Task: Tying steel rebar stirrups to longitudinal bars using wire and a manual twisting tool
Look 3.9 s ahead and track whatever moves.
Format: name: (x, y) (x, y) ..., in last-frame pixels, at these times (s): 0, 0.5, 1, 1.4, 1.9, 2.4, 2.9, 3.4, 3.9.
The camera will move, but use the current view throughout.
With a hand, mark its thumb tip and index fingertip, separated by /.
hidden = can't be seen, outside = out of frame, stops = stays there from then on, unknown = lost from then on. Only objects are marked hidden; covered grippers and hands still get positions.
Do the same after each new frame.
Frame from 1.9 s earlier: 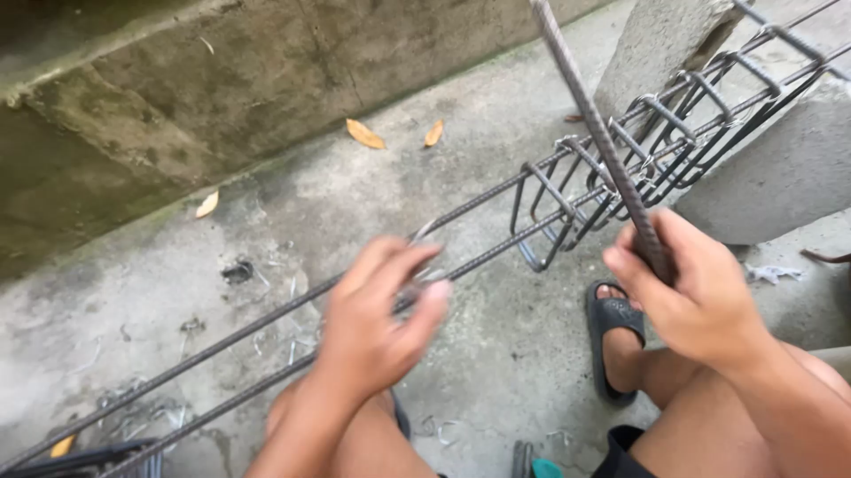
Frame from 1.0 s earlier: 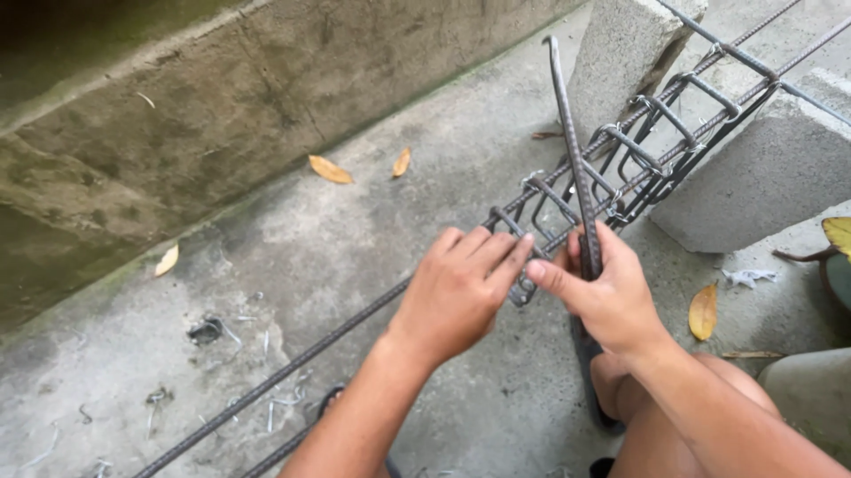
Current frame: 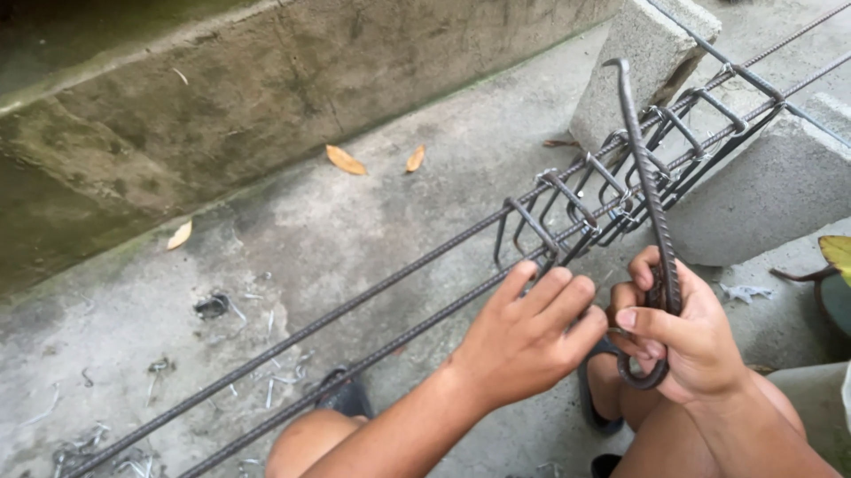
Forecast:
hooked rebar twisting tool: (657, 219) (702, 215) (657, 233) (603, 177) (553, 181) (535, 177) (577, 134) (625, 275) (614, 265)
short piece of tie wire: (614, 331) (624, 321) (574, 271) hidden hidden hidden hidden hidden hidden
left hand: (588, 320)/(586, 311) (607, 317)/(583, 302) (566, 308)/(586, 280) (479, 215)/(479, 214) (490, 208)/(493, 212) (500, 209)/(501, 205) (498, 194)/(497, 201) (501, 186)/(496, 184) (501, 188)/(496, 186)
right hand: (624, 320)/(647, 289) (661, 303)/(681, 268) (633, 298)/(643, 273) (632, 204)/(581, 158) (592, 207)/(546, 151) (547, 198)/(521, 133) (574, 156)/(569, 148) (642, 300)/(620, 302) (621, 282)/(602, 287)

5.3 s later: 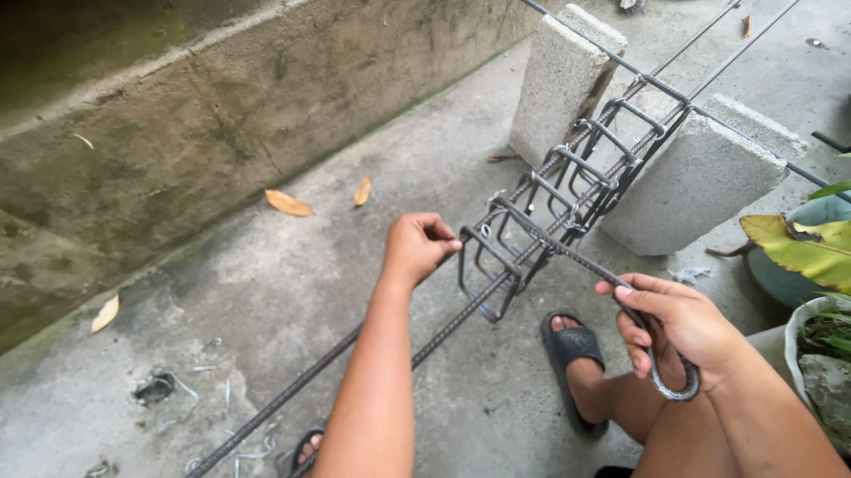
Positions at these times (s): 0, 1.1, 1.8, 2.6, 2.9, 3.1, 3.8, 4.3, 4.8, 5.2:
hooked rebar twisting tool: (605, 275) (566, 292) (554, 313) (567, 314) (569, 309) (563, 305) (595, 294) (632, 248) (607, 263) (584, 282)
short piece of tie wire: hidden (460, 229) (469, 231) (455, 237) (456, 240) (461, 236) (455, 239) (457, 232) (454, 246) (453, 238)
left hand: (452, 249)/(450, 245) (455, 235)/(451, 227) (456, 230)/(453, 227) (448, 229)/(442, 221) (450, 235)/(445, 227) (455, 236)/(451, 228) (445, 249)/(443, 240) (442, 239)/(434, 239) (445, 254)/(445, 250) (441, 253)/(450, 235)
right hand: (626, 289)/(602, 292) (581, 299)/(566, 308) (556, 345)/(556, 341) (562, 347)/(564, 319) (575, 331)/(566, 318) (566, 334)/(558, 318) (597, 318)/(592, 289) (662, 314)/(639, 268) (611, 305)/(611, 294) (604, 309)/(586, 306)

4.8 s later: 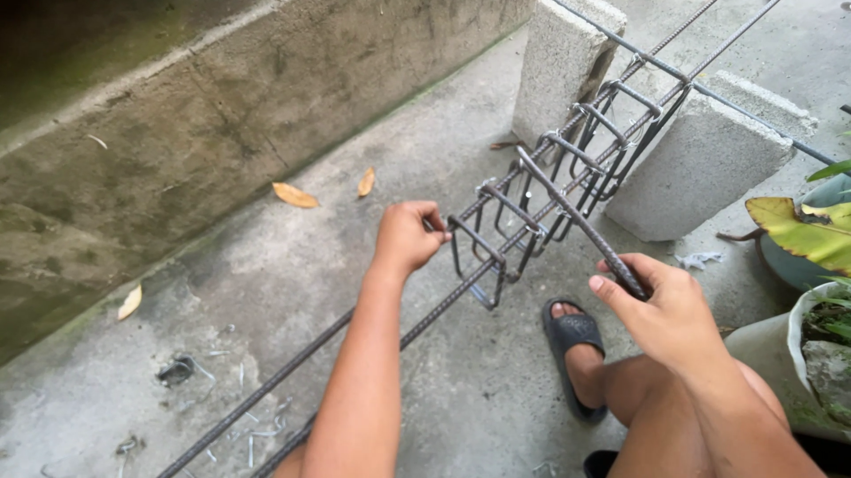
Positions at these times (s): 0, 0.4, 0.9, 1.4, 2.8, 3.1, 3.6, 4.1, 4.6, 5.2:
hooked rebar twisting tool: (598, 244) (575, 264) (591, 249) (598, 253) (554, 292) (555, 288) (576, 227) (560, 269) (554, 268) (555, 284)
short piece of tie wire: (449, 231) (448, 223) (445, 217) (445, 216) (447, 216) (446, 211) (445, 216) (440, 217) (448, 219) (452, 218)
left hand: (441, 239)/(440, 234) (436, 237)/(445, 220) (435, 208)/(433, 202) (440, 202)/(433, 204) (438, 197)/(434, 200) (435, 195)/(439, 201) (442, 204)/(443, 213) (437, 199)/(438, 207) (451, 193)/(448, 196) (461, 189)/(455, 193)
right hand: (601, 287)/(603, 276) (594, 291)/(577, 288) (610, 285)/(596, 272) (621, 280)/(607, 280) (552, 326)/(555, 327) (546, 324)/(551, 324) (612, 242)/(617, 208) (580, 290)/(599, 293) (578, 294)/(593, 294) (572, 316)/(576, 311)

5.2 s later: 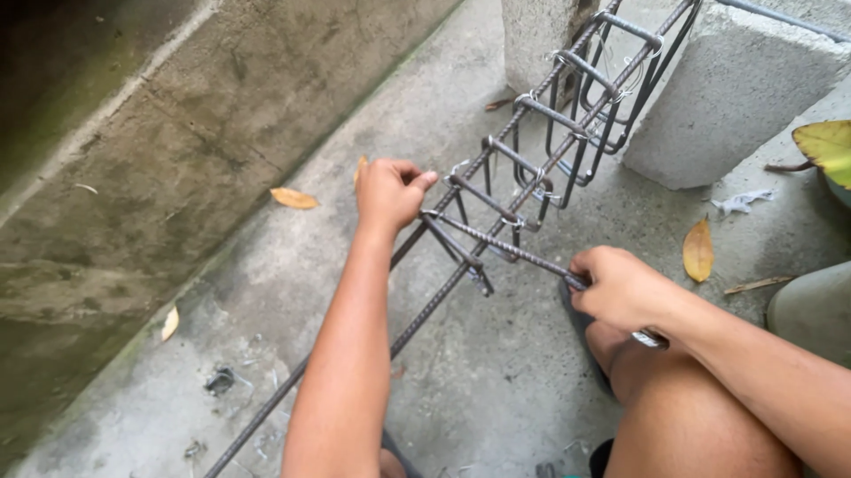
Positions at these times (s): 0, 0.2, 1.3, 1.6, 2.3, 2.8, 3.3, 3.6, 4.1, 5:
hooked rebar twisting tool: (548, 266) (542, 266) (560, 244) (559, 245) (531, 236) (533, 226) (538, 192) (523, 179) (504, 181) (509, 234)
short piece of tie wire: (425, 211) (429, 214) (432, 207) (432, 204) (437, 195) (425, 194) (425, 194) (425, 194) (424, 196) (413, 219)
rectangular steel stirrup: (459, 254) (459, 254) (459, 254) (459, 254) (459, 254) (459, 254) (459, 254) (477, 244) (462, 256) (460, 255)
left hand: (430, 178)/(426, 183) (439, 183)/(433, 187) (435, 181)/(432, 187) (445, 175)/(439, 182) (440, 179)/(429, 183) (425, 221)/(401, 200) (491, 310)/(456, 292) (500, 297)/(432, 224) (493, 297)/(436, 223) (489, 290)/(433, 219)
right hand: (568, 300)/(575, 292) (564, 299)/(571, 292) (573, 264)/(556, 240) (571, 270)/(553, 236) (556, 266)/(529, 227) (555, 230)/(580, 253) (548, 184)/(590, 219) (520, 164)/(583, 195) (506, 175)/(574, 182) (577, 265)/(594, 226)

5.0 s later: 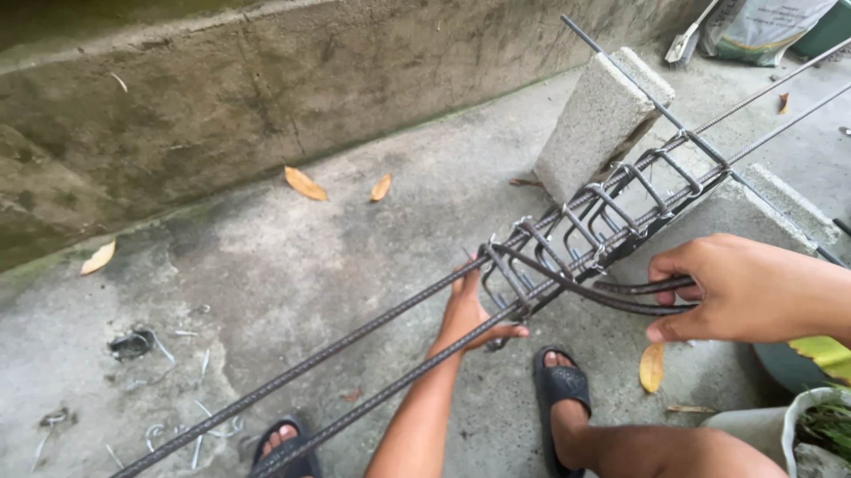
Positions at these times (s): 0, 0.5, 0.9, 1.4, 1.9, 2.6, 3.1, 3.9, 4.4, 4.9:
hooked rebar twisting tool: (592, 292) (588, 329) (608, 324) (635, 320) (622, 295) (632, 311) (611, 306) (695, 287) (650, 352) (626, 354)
short piece of tie wire: (487, 248) (488, 259) (488, 259) (495, 250) (519, 260) (523, 260) (511, 256) stops
rectangular steel stirrup: (501, 296) (496, 303) (524, 324) (500, 306) stops
left hand: (524, 338)/(482, 255) (470, 328)/(473, 318) (516, 320)/(513, 316) (475, 247)/(472, 242) (474, 237)/(474, 242) (475, 238)/(474, 235) (475, 239)/(475, 241) (468, 245)/(462, 243) (476, 249)/(475, 244) (479, 243)/(476, 238)
right hand: (660, 339)/(682, 309) (633, 382)/(632, 386) (646, 364)/(637, 371) (663, 358)/(658, 380) (664, 330)/(648, 345) (667, 347)/(656, 347) (653, 351)/(650, 359) (751, 333)/(753, 339) (692, 369)/(690, 369) (673, 382)/(685, 389)

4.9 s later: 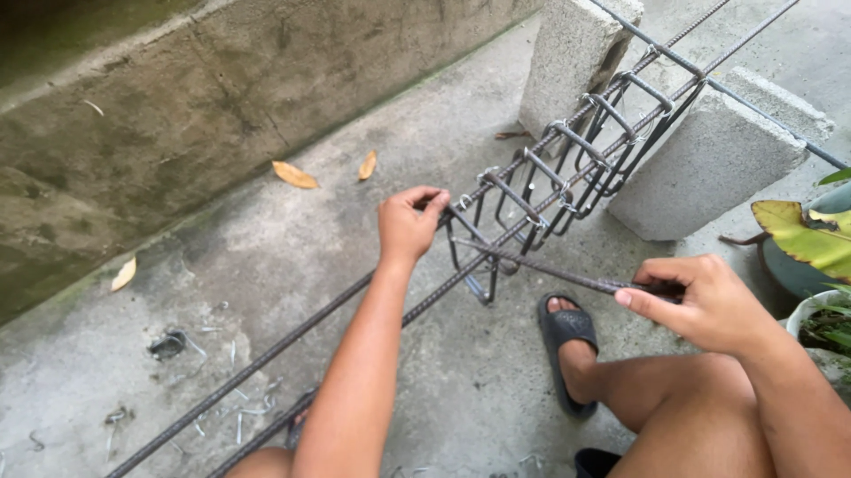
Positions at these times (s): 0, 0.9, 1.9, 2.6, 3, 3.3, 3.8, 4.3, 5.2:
hooked rebar twisting tool: (585, 281) (550, 321) (588, 309) (552, 289) (558, 282) (549, 288) (545, 294) (628, 284) (592, 288)
left hand: (443, 198)/(441, 195) (446, 204)/(445, 203) (448, 203)/(448, 199) (451, 200)/(452, 194) (458, 197)/(459, 194) (462, 195)/(463, 189) (472, 198)/(476, 193) (464, 199)/(465, 197) (460, 196)/(460, 193)
right hand: (628, 301)/(643, 307) (561, 338)/(604, 327) (608, 330)/(641, 323) (561, 308)/(601, 293) (572, 301)/(614, 301) (556, 302)/(596, 308) (554, 305)/(585, 315) (672, 299)/(675, 335) (625, 338)/(611, 334)

